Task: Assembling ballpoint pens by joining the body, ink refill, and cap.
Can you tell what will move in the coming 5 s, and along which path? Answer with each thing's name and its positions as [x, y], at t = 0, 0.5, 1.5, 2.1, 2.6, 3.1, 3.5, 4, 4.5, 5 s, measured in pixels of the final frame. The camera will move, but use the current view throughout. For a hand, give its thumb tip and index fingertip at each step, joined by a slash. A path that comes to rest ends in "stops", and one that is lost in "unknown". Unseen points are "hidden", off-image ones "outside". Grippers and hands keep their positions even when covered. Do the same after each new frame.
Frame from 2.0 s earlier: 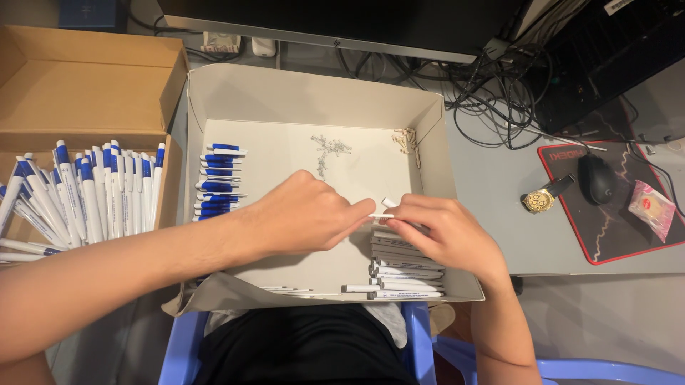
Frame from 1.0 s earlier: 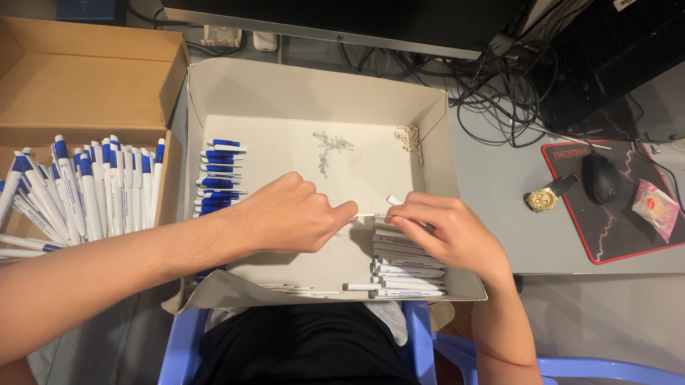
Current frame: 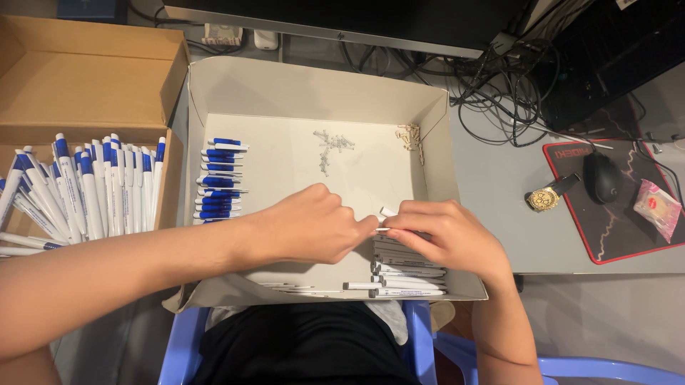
white pen barrel: [408, 225] [412, 214] [405, 224] [399, 226] [363, 223] [328, 219] hidden hidden hidden hidden
thin white ink refill: [380, 229] [367, 208] [364, 211] hidden hidden hidden hidden hidden hidden hidden
left hand: [355, 233]/[366, 221] [352, 220]/[359, 205] [346, 213]/[346, 206] [377, 219]/[375, 216] [345, 206]/[347, 203] [315, 206]/[330, 205] [317, 205]/[324, 213] [318, 209]/[324, 216] [326, 205]/[325, 215] [334, 206]/[326, 213]
right hand: [394, 228]/[384, 236] [407, 215]/[382, 197] [400, 225]/[382, 209] [393, 234]/[393, 228] [395, 233]/[386, 201] [410, 145]/[406, 142] [412, 132]/[411, 133] [407, 135]/[407, 133] [402, 139]/[412, 137] [397, 130]/[406, 135]

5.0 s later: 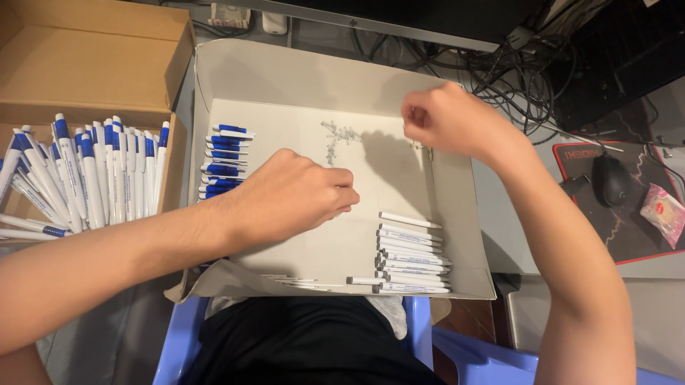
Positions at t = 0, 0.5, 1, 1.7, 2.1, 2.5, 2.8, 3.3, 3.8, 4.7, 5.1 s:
white pen barrel: hidden [351, 204] [352, 204] [351, 207] [343, 203] [343, 208] [344, 209] [346, 213] [362, 193] [377, 185] [376, 188]
blue and white pen cap: [232, 129] [232, 129] [232, 129] [232, 129] [232, 129] hidden hidden hidden hidden [334, 181] [332, 184]
small beige pen clicker part: hidden [383, 190] [365, 200] [354, 205] hidden hidden hidden hidden hidden hidden hidden
left hand: [344, 199]/[335, 205] [351, 208]/[341, 206] [352, 210]/[340, 208] [343, 207]/[344, 211] [335, 208]/[340, 204] [228, 120]/[239, 132] [216, 114]/[224, 130] [211, 113]/[219, 131] [224, 117]/[229, 123] [333, 193]/[332, 178] [331, 195]/[331, 180]
right hand: [410, 123]/[419, 128] [395, 193]/[384, 192] [380, 201]/[370, 204] [370, 208]/[366, 212] [364, 209]/[355, 209] [358, 213]/[344, 195] [357, 208]/[350, 200] [357, 219]/[341, 206] [364, 204]/[363, 199] [364, 191]/[358, 180] [362, 195]/[356, 182]

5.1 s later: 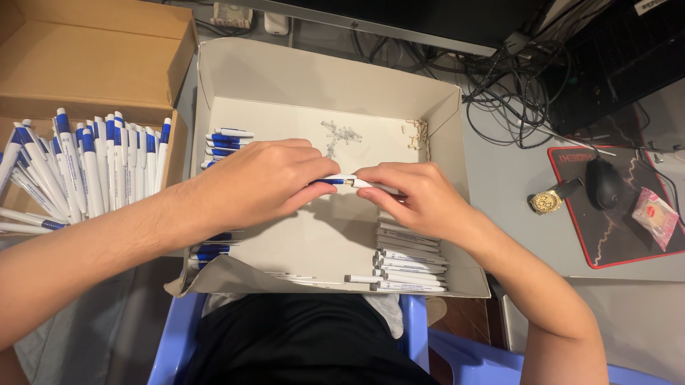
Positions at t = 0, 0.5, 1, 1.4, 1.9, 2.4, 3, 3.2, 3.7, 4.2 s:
white pen barrel: [377, 186] [376, 196] [372, 205] [378, 205] [357, 216] [361, 211] [359, 215] stops
blue and white pen cap: [334, 181] [339, 194] [332, 203] [342, 201] [308, 208] [319, 209] [316, 215] stops
left hand: [332, 192]/[332, 177] [339, 201]/[335, 198] [348, 215]/[346, 220] [341, 206]/[343, 213] [303, 207]/[299, 220] [316, 206]/[316, 216] [320, 223]/[324, 219] stops
right hand: [362, 193]/[356, 180] [358, 200]/[345, 179] [358, 208]/[344, 180] [358, 213]/[350, 183] [401, 220]/[384, 216] [401, 214]/[385, 214] [394, 217]/[382, 221] [394, 217]/[383, 222] [397, 214]/[393, 232] [398, 214]/[392, 229]

